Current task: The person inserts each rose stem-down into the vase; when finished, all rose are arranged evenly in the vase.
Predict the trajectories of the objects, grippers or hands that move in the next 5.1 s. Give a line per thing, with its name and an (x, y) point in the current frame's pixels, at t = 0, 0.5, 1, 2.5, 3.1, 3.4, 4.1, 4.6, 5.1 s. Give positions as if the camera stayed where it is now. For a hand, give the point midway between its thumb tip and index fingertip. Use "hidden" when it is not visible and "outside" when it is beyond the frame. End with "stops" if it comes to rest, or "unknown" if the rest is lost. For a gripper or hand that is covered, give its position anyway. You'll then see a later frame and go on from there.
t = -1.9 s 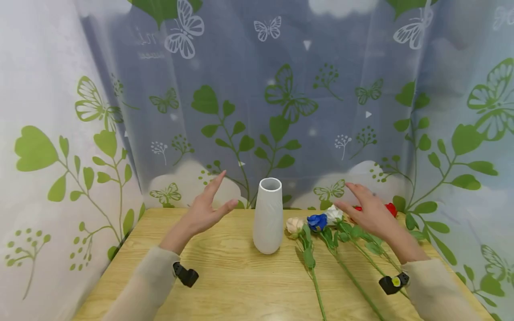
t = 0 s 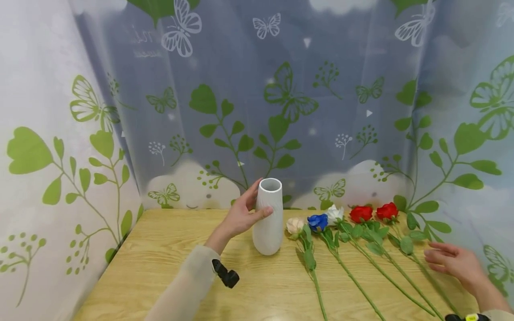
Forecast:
red rose: (403, 241) (403, 241) (403, 241) (415, 210) (390, 183) (382, 171) (377, 152) (372, 141) (336, 138)
right hand: (413, 242) (414, 251) (411, 256) (408, 228) (381, 201) (365, 190) (346, 166) (336, 154) (307, 158)

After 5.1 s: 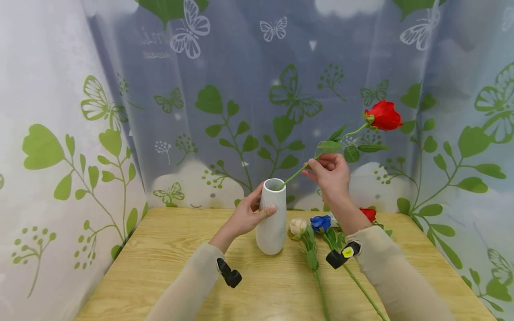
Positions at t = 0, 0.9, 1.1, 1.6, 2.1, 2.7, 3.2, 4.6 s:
red rose: (341, 139) (309, 140) (300, 142) (296, 146) (295, 150) (285, 166) (284, 171) (284, 171)
right hand: (311, 159) (289, 169) (285, 171) (281, 174) (280, 176) (283, 178) (293, 181) (378, 210)

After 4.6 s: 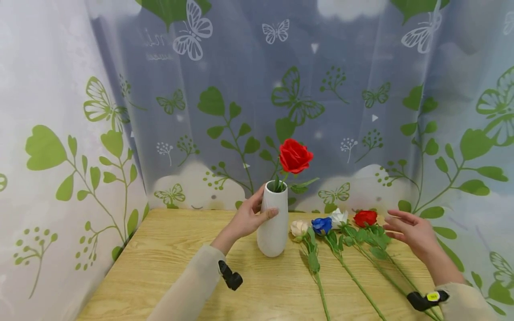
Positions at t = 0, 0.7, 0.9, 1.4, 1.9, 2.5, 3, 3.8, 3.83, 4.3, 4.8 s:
red rose: (379, 243) (379, 243) (379, 243) (379, 243) (389, 246) (392, 235) (382, 219) (369, 187) (368, 186) (361, 171) (380, 164)
right hand: (379, 213) (389, 239) (390, 244) (387, 253) (386, 254) (389, 246) (376, 228) (357, 199) (356, 198) (349, 186) (351, 174)

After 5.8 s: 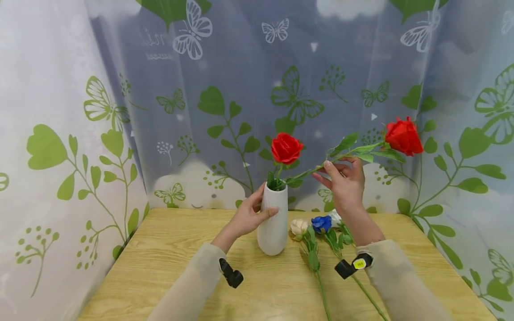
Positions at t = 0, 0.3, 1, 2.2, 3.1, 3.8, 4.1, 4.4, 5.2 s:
red rose: (360, 150) (342, 147) (314, 148) (296, 154) (298, 159) (292, 165) (300, 168) stops
right hand: (328, 161) (315, 159) (293, 167) (283, 177) (289, 171) (285, 180) (288, 182) (308, 188) (353, 208)

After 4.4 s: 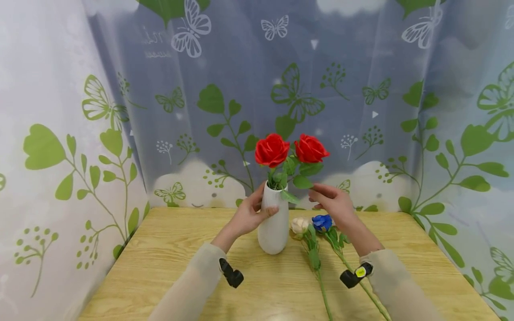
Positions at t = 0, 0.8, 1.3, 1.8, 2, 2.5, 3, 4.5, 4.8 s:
white rose: (348, 226) (348, 226) (348, 226) (348, 226) (348, 226) (348, 226) (358, 235) (375, 181) (384, 172)
right hand: (308, 187) (354, 207) (369, 224) (369, 237) (367, 240) (362, 245) (363, 246) (359, 201) (359, 189)

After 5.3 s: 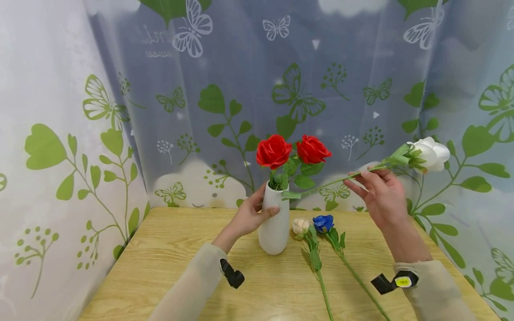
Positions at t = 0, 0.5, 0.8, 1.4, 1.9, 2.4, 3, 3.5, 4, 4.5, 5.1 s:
white rose: (394, 161) (391, 156) (373, 151) (361, 143) (342, 133) (348, 133) (321, 160) (318, 156) (316, 155) (300, 168) (297, 169)
right hand: (359, 172) (350, 163) (335, 164) (324, 161) (314, 157) (315, 157) (293, 179) (298, 171) (309, 160) (292, 176) (289, 178)

